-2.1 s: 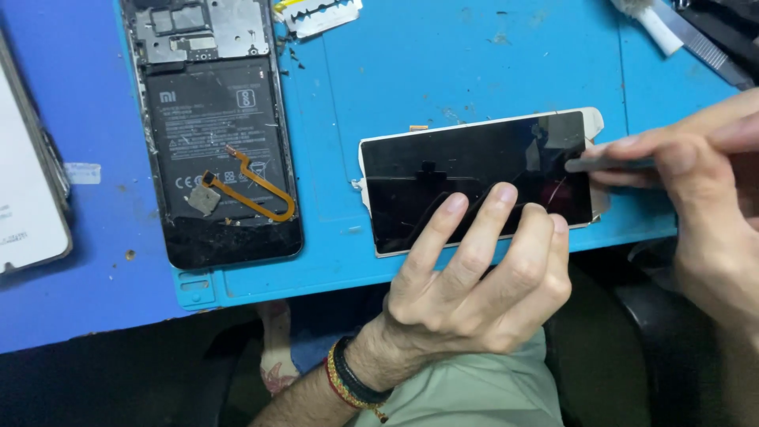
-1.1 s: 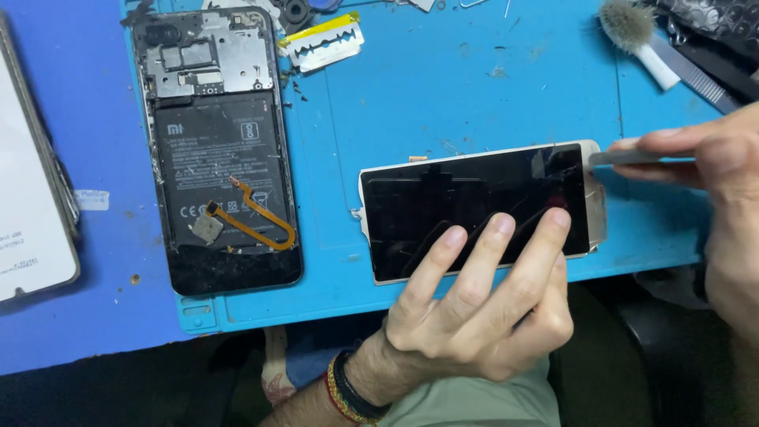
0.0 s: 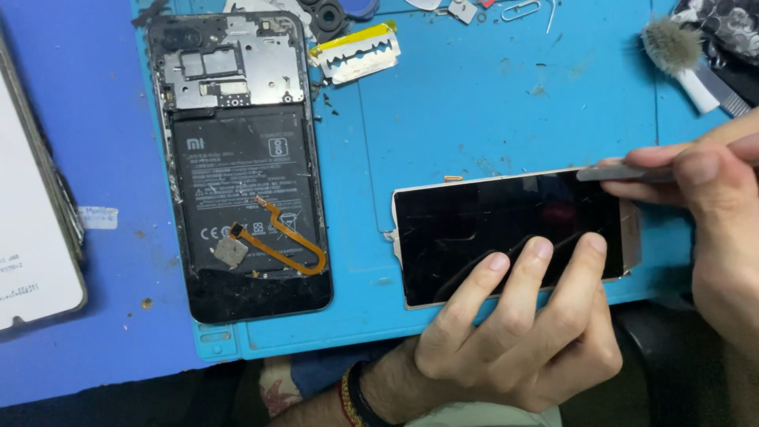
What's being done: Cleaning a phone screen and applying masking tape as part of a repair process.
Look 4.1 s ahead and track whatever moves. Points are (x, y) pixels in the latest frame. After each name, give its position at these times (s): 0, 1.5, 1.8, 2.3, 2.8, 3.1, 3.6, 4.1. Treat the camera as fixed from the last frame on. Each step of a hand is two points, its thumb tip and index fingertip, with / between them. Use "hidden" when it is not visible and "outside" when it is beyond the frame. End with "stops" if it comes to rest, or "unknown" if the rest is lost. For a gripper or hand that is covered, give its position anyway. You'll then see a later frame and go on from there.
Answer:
metal spatula pry tool: (646, 173) (609, 191) (558, 182) (535, 181) (547, 184) (539, 186) (511, 185) (516, 186)
left hand: (603, 297)/(585, 293) (575, 333)/(573, 321) (538, 299)/(535, 273) (537, 289)/(517, 286) (540, 292)/(518, 286) (540, 293)/(519, 286) (537, 288)/(511, 289) (536, 289)/(509, 291)
right hand: (690, 141)/(659, 156) (660, 156)/(629, 170) (588, 145)/(569, 166) (586, 154)/(561, 177) (585, 162)/(559, 182) (583, 165)/(566, 176) (549, 162)/(527, 186) (548, 161)/(533, 181)

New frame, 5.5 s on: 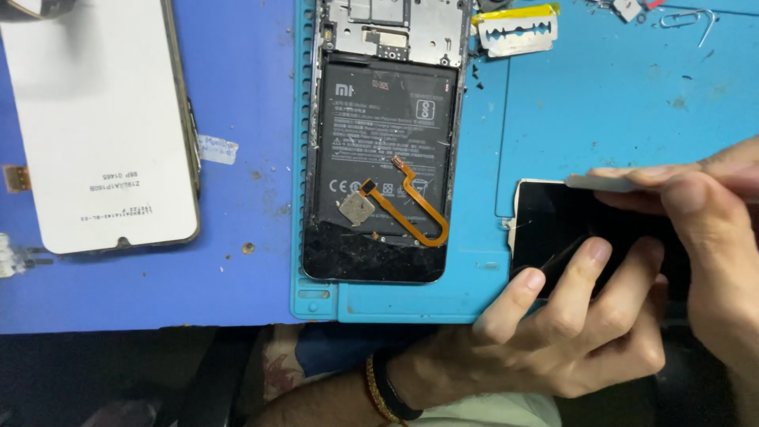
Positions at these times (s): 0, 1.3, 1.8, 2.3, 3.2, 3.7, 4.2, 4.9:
metal spatula pry tool: (623, 185) (577, 190) (610, 175) (682, 178) outside stops
beige cleaning cloth: hidden hidden hidden hidden outside outside (712, 381) outside
left hand: (667, 300)/(638, 292) (642, 326)/(632, 304) (647, 314)/(633, 296) (670, 384)/(669, 368) outside outside outside outside
right hand: (685, 167)/(648, 187) (623, 168)/(614, 205) (672, 172)/(645, 182) (729, 192)/(714, 176) outside unknown

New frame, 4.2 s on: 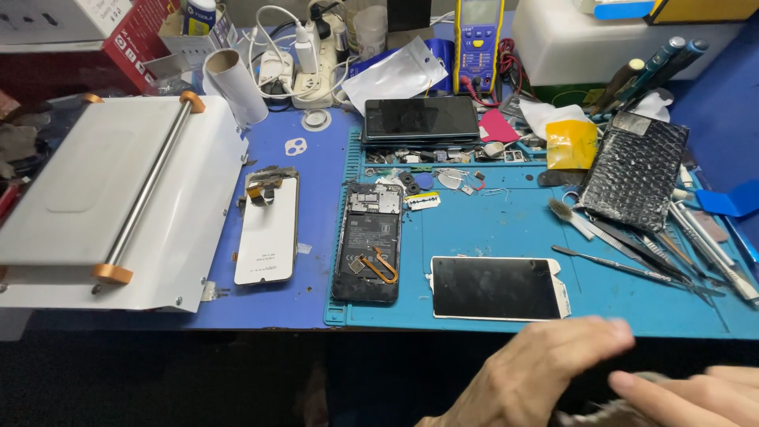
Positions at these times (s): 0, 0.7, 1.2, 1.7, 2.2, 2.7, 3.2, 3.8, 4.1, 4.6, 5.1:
beige cleaning cloth: (617, 409) (567, 379) (561, 362) (554, 383) (618, 319) (566, 291) (597, 316) (577, 286) (591, 331) (579, 285) (586, 293)
left hand: (608, 416)/(618, 338) (566, 362)/(543, 353) (548, 342)/(553, 324) (540, 349)/(528, 360) (555, 338)/(549, 323) (539, 303)/(542, 304) (533, 301)/(541, 296) (533, 297)/(542, 298) (542, 302)/(545, 306) (544, 304)/(542, 306) (548, 307)/(547, 306)
right hand: outside/(610, 374) (575, 371)/(568, 364) (579, 349)/(538, 376) (530, 419)/(535, 394) (619, 309)/(618, 304) (578, 297)/(556, 294) (589, 308)/(593, 324) (582, 283)/(591, 301) (593, 336)/(588, 338) (578, 283)/(595, 301) (591, 289)/(594, 283)

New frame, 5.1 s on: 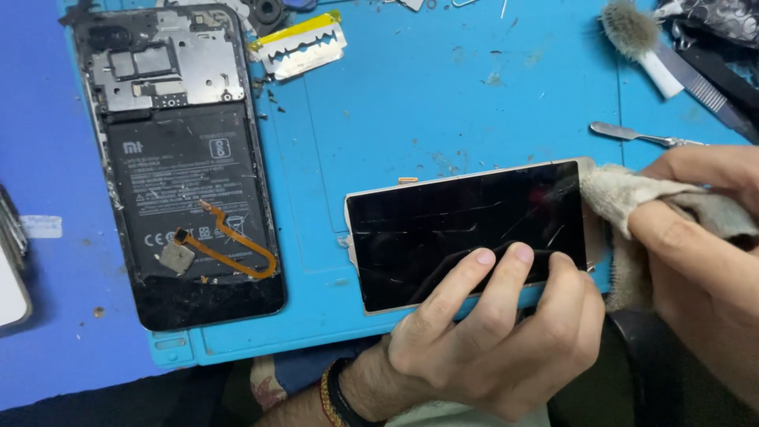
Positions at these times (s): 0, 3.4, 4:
metal spatula pry tool: (670, 142) (628, 177) (614, 177)
left hand: (594, 312)/(580, 287) (586, 259)/(576, 234) (583, 254)/(576, 233)
right hand: (636, 198)/(641, 183) (658, 142)/(622, 158) (637, 149)/(607, 151)

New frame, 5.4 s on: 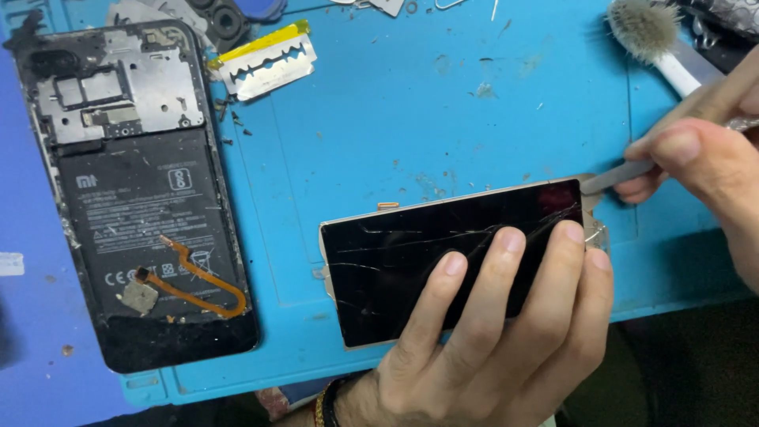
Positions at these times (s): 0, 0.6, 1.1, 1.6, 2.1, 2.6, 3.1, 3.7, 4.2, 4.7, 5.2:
metal spatula pry tool: (634, 170) (638, 176) (636, 185) (713, 182) outside outside stops
left hand: (604, 282)/(595, 260) (603, 286)/(597, 263) (600, 287)/(596, 266) (603, 288)/(603, 270) (590, 413)/(603, 395) (578, 423)/outside outside outside outside outside outside
right hand: (656, 138)/(630, 151) (648, 136)/(623, 153) (653, 142)/(627, 158) (693, 115)/(660, 149) outside/(755, 133) (667, 264)/(670, 246) outside outside/(710, 411) outside/(608, 407) outside (541, 379)/(548, 319)

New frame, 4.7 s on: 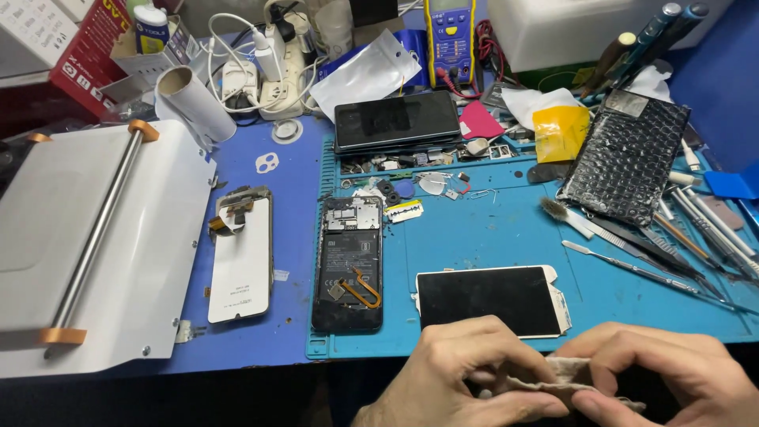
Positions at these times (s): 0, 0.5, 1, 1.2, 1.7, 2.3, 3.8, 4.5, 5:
beige cleaning cloth: (557, 380) (599, 395) (591, 383) (597, 371) (596, 386) (569, 274) (529, 299) (560, 327) (538, 327)
left hand: (558, 406)/(558, 375) (576, 408)/(573, 387) (571, 371)/(564, 343) (574, 373)/(582, 358) (569, 377)/(557, 369) (538, 310)/(543, 301) (514, 342)/(529, 331) (508, 349)/(523, 345) (487, 366)/(503, 363)
right hand: (572, 392)/(603, 401) (551, 418)/(553, 377) (596, 380)/(587, 404) (606, 363)/(579, 391) outside/(574, 385) (577, 283)/(566, 278) (546, 309)/(527, 298) (584, 335)/(560, 312) (547, 342)/(520, 317)

